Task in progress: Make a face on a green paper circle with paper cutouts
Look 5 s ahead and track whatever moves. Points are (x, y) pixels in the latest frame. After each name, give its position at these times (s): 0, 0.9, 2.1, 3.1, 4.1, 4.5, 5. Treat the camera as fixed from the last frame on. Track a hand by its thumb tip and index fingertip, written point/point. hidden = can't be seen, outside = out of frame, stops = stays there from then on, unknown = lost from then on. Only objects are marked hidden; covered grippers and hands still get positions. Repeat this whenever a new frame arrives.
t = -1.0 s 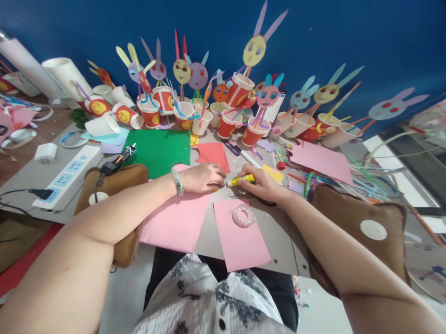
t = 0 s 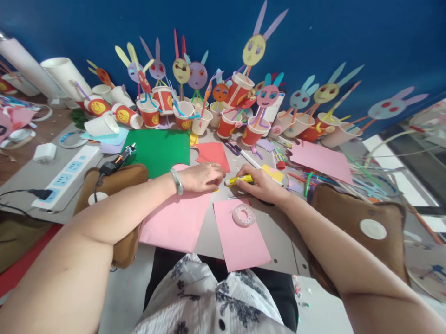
yellow glue stick: (239, 180) (246, 177) (244, 178) (245, 177) (232, 183) (234, 187) (233, 187)
small yellow paper cutout: (216, 190) (216, 190) (229, 185) (229, 185) hidden hidden hidden
left hand: (219, 188)/(217, 187) (219, 187)/(221, 184) (220, 188)/(227, 188) stops
right hand: (236, 180)/(239, 180) (241, 176)/(245, 178) (240, 176)/(244, 178) (240, 177)/(243, 176) (231, 184)/(231, 182) (231, 188)/(233, 184) (230, 190)/(232, 186)

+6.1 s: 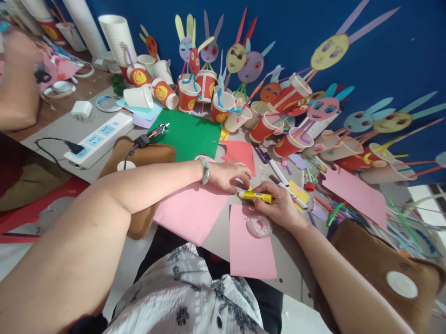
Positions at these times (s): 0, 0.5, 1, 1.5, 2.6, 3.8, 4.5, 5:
yellow glue stick: (255, 196) (255, 195) (256, 195) (256, 191) (258, 189) (261, 191) stops
left hand: (235, 190)/(246, 191) (236, 193)/(246, 190) (237, 192)/(247, 189) (236, 193)/(247, 188) (240, 198)/(246, 190) (238, 195)/(247, 189) stops
right hand: (253, 198)/(253, 196) (253, 197)/(255, 198) (253, 198)/(254, 196) (251, 193)/(248, 189) (249, 190)/(255, 192) (251, 190)/(256, 191) (253, 188)/(257, 189) (255, 186)/(259, 188)

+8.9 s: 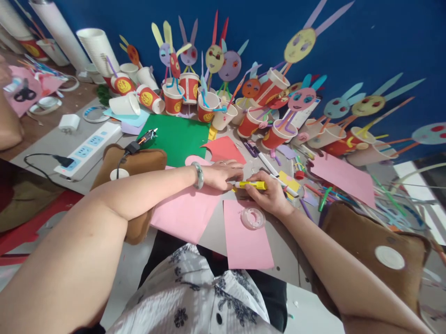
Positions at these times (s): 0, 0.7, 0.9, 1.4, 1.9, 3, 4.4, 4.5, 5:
right hand: (245, 184)/(248, 183) (242, 188)/(245, 186) (243, 186)/(246, 185) (241, 188)/(245, 187) (241, 187)/(243, 185) (243, 181)/(248, 181) (248, 179)/(253, 178) stops

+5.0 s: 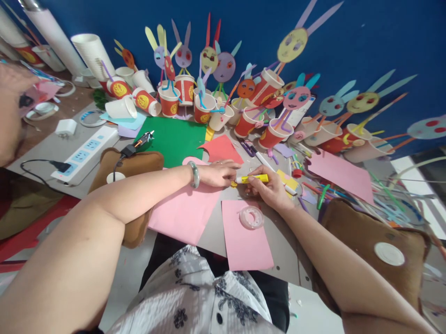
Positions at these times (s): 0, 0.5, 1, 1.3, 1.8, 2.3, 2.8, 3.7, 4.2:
yellow glue stick: (252, 178) (254, 179) (257, 176) (256, 174) (256, 177) (256, 177) (256, 176) (257, 173) (257, 169)
left hand: (230, 184)/(232, 184) (230, 185)/(228, 186) (227, 188)/(223, 187) (225, 188)/(224, 186) (228, 183)/(233, 182) (228, 181)/(236, 180) (229, 181)/(235, 181) (228, 175)/(234, 179) (228, 176)/(235, 180)
right hand: (246, 176)/(251, 178) (246, 176)/(252, 179) (250, 173)/(254, 175) (250, 170)/(255, 173) (250, 176)/(255, 177) (251, 175)/(255, 178) (251, 173)/(256, 175) (252, 167)/(256, 170) (253, 168)/(254, 164)

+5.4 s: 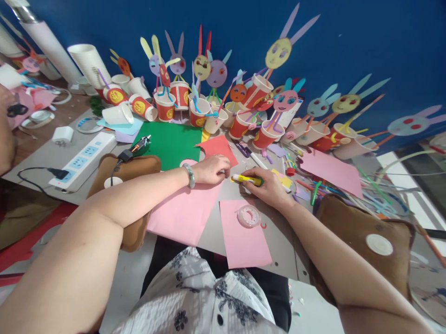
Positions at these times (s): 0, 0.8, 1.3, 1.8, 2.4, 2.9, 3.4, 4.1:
yellow glue stick: (245, 178) (246, 182) (244, 176) (244, 174) (245, 172) (244, 170) (244, 170) (248, 169)
left hand: (221, 173)/(227, 178) (221, 173)/(227, 179) (221, 173)/(227, 174) (223, 174)/(235, 173) (229, 182)/(241, 173) (230, 182)/(241, 174) (232, 183)/(238, 173) (251, 175)/(241, 179)
right hand: (242, 181)/(241, 177) (255, 190)/(252, 180) (256, 179)/(252, 176) (254, 174)/(251, 172) (253, 176)/(251, 178) (249, 175)/(248, 176) (250, 175)/(251, 178) (251, 181)/(248, 182)

